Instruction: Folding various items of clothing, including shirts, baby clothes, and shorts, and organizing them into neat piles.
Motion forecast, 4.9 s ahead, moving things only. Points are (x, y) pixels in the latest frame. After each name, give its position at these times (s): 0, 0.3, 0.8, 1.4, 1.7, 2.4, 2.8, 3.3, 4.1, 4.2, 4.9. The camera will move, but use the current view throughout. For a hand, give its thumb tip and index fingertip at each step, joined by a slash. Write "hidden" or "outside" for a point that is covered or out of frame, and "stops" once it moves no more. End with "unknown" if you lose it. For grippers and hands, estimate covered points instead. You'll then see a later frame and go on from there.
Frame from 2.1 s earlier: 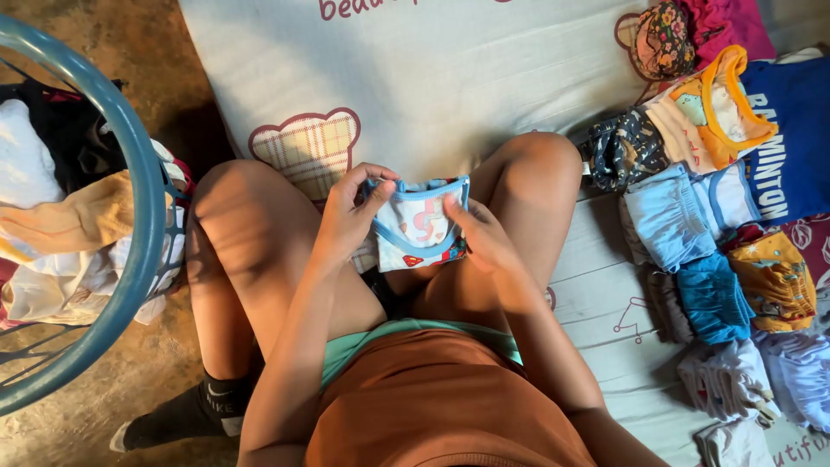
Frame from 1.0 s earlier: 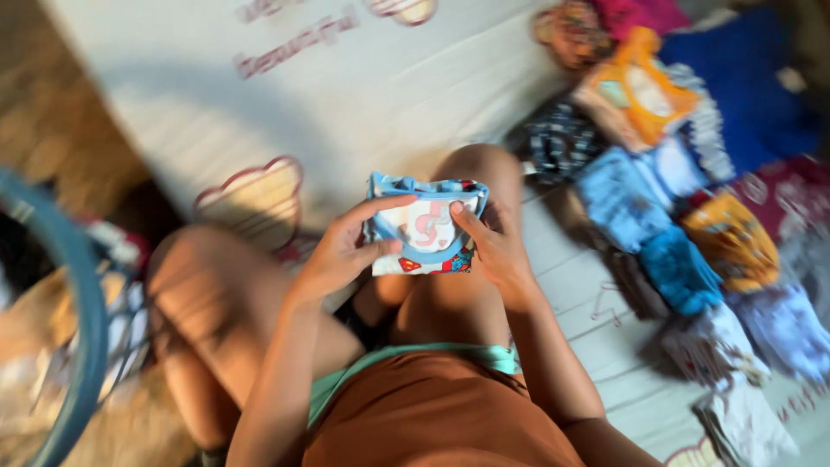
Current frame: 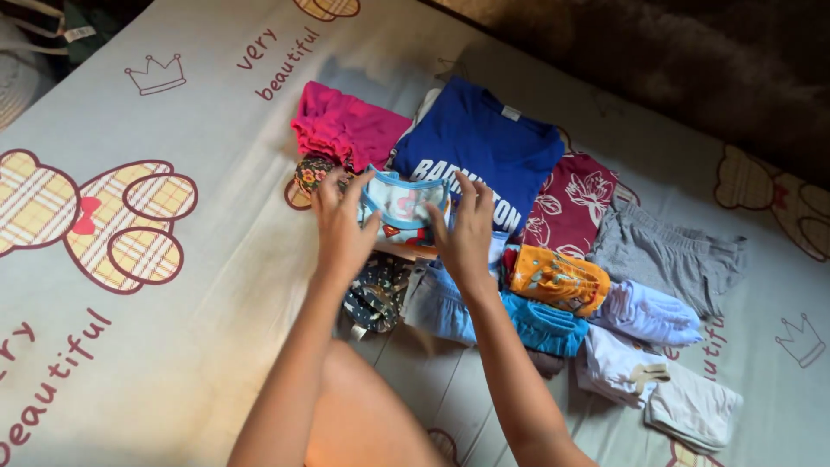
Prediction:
blue-trimmed printed baby shirt: (406, 211) (401, 200) (183, 356) stops
left hand: (379, 215)/(369, 173) (404, 232)/(403, 196) (341, 259)/(337, 230) outside outside outside outside outside outside outside outside
right hand: (429, 204)/(462, 174) (401, 246)/(410, 206) (346, 277)/(346, 251) outside outside outside outside outside outside outside outside

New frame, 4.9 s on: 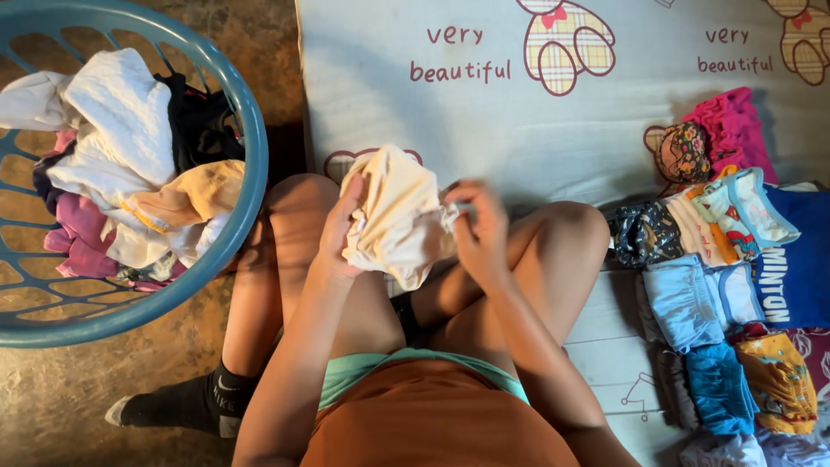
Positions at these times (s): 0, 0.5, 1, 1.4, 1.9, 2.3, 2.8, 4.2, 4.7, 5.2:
cream printed tank top: (393, 215) (398, 218) (412, 220) (461, 196) (449, 203) (396, 203) (387, 210) (429, 202) (414, 197) (422, 204)
left hand: (356, 176)/(392, 169) (369, 225)/(382, 196) (375, 179)/(381, 181) (426, 213)/(391, 212) (341, 199)/(342, 173) (332, 182)/(366, 175) (332, 180)/(363, 176) (346, 179)/(334, 135) (344, 150)/(355, 155) (341, 139)/(335, 144)
right hand: (453, 212)/(451, 201) (449, 214)/(446, 203) (479, 216)/(473, 196) (471, 217)/(481, 152) (552, 173)/(564, 158) (478, 188)/(475, 183) (458, 199)/(447, 214) (511, 208)/(523, 165) (469, 232)/(459, 194) (497, 206)/(493, 198)

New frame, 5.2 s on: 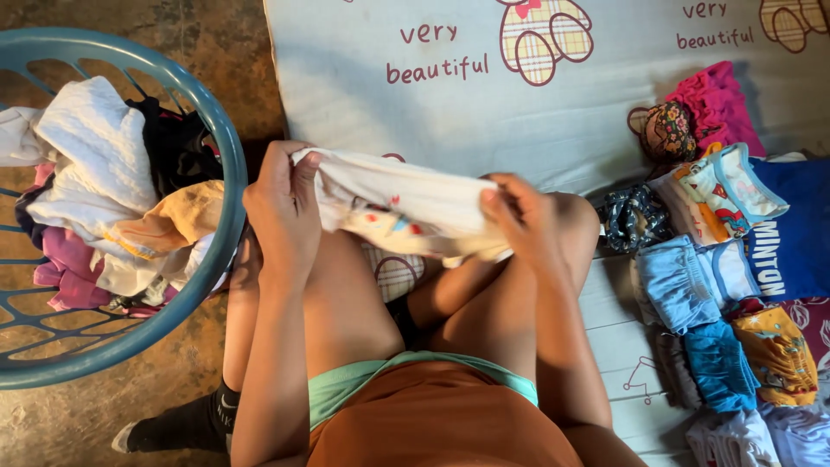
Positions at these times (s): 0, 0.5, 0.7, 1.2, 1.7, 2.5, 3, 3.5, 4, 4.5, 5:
cream printed tank top: (402, 205) (418, 201) (395, 202) (410, 120) (438, 93) (442, 158) (436, 146) (435, 139) stops
left hand: (314, 150)/(309, 155) (300, 139)/(306, 154) (278, 125)/(289, 143) outside/(277, 16) (352, 150)/(354, 149) (386, 76)/(378, 69) (364, 60)/(373, 57) (372, 52)/(367, 51) (355, 46)/(356, 40) (357, 50)/(353, 45) (351, 53)/(349, 47)
right hand: (479, 199)/(473, 191) (539, 175)/(540, 186) (494, 249)/(505, 235) (526, 106)/(534, 95) (537, 133)/(523, 135) (461, 87)/(483, 81) (477, 93)/(482, 97) (478, 71)/(485, 71) (523, 94)/(529, 79) (537, 83)/(547, 96) (559, 83)/(561, 81)

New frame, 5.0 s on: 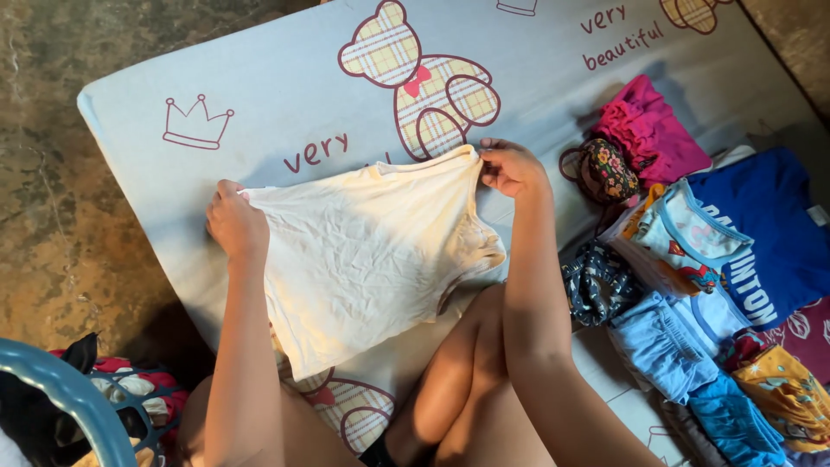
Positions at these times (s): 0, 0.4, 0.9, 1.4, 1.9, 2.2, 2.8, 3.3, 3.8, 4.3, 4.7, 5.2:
cream printed tank top: (370, 254) (368, 251) (366, 253) (373, 239) (363, 243) (369, 248) (370, 259) (371, 236) (368, 238) (365, 244) (365, 245) (371, 240)
left hand: (241, 196)/(238, 191) (241, 194)/(237, 189) (247, 188)/(241, 184) (246, 177)/(216, 171) (337, 372)/(328, 342) (309, 364)/(319, 357) (311, 383)/(314, 378) (283, 295)/(267, 283) (280, 295)/(266, 288) (278, 291)/(255, 286) (278, 286)/(253, 282) (332, 302)/(334, 283)
right hand: (483, 151)/(483, 146) (474, 150)/(472, 137) (463, 155)/(468, 153) (472, 137)/(484, 136) (498, 259)/(502, 237) (515, 261)/(514, 250) (422, 337)/(416, 287) (424, 245)/(432, 234) (426, 244)/(444, 235) (428, 255)/(444, 245) (401, 287)/(389, 281) (401, 275)/(390, 261)

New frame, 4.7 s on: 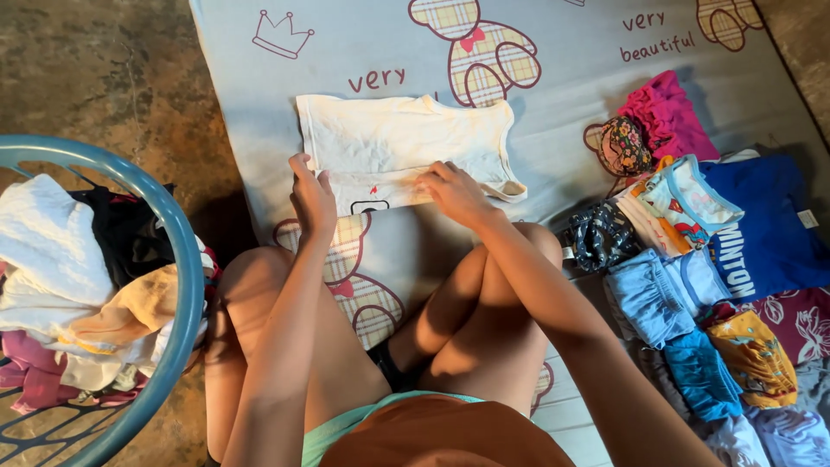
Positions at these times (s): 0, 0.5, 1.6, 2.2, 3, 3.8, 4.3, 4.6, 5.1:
left hand: (324, 171)/(306, 160) (365, 195)/(370, 178) (318, 162)/(315, 155) (376, 170)/(368, 135) (438, 171)/(432, 129) (471, 185)/(467, 176) (475, 175)/(488, 144) (489, 195)/(489, 156) (430, 188)/(443, 171)
right hand: (426, 194)/(417, 186) (426, 188)/(420, 173) (438, 155)/(436, 145) (410, 172)/(421, 131) (511, 133)/(505, 132) (503, 187)/(508, 174) (508, 181)/(524, 184) (510, 176)/(521, 180) (490, 183)/(494, 182)

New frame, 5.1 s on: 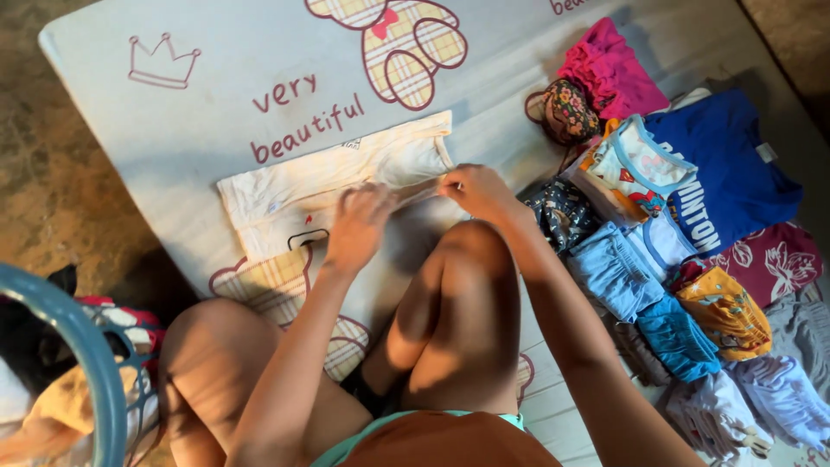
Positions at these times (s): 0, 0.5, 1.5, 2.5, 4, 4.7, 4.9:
cream printed tank top: (340, 185) (330, 194) (343, 198) (343, 196) (385, 184) (402, 175) (400, 168)
left hand: (376, 212)/(386, 192) (380, 224)/(386, 201) (265, 215)/(217, 215) (256, 225)/(231, 188) (337, 205)/(308, 210) (387, 165)/(380, 177) (355, 157)/(343, 143)
right hand: (441, 192)/(445, 189) (425, 201)/(429, 190) (337, 235)/(344, 181) (280, 244)/(286, 191) (336, 261)/(351, 187) (374, 186)/(381, 146) (404, 165)/(403, 143)

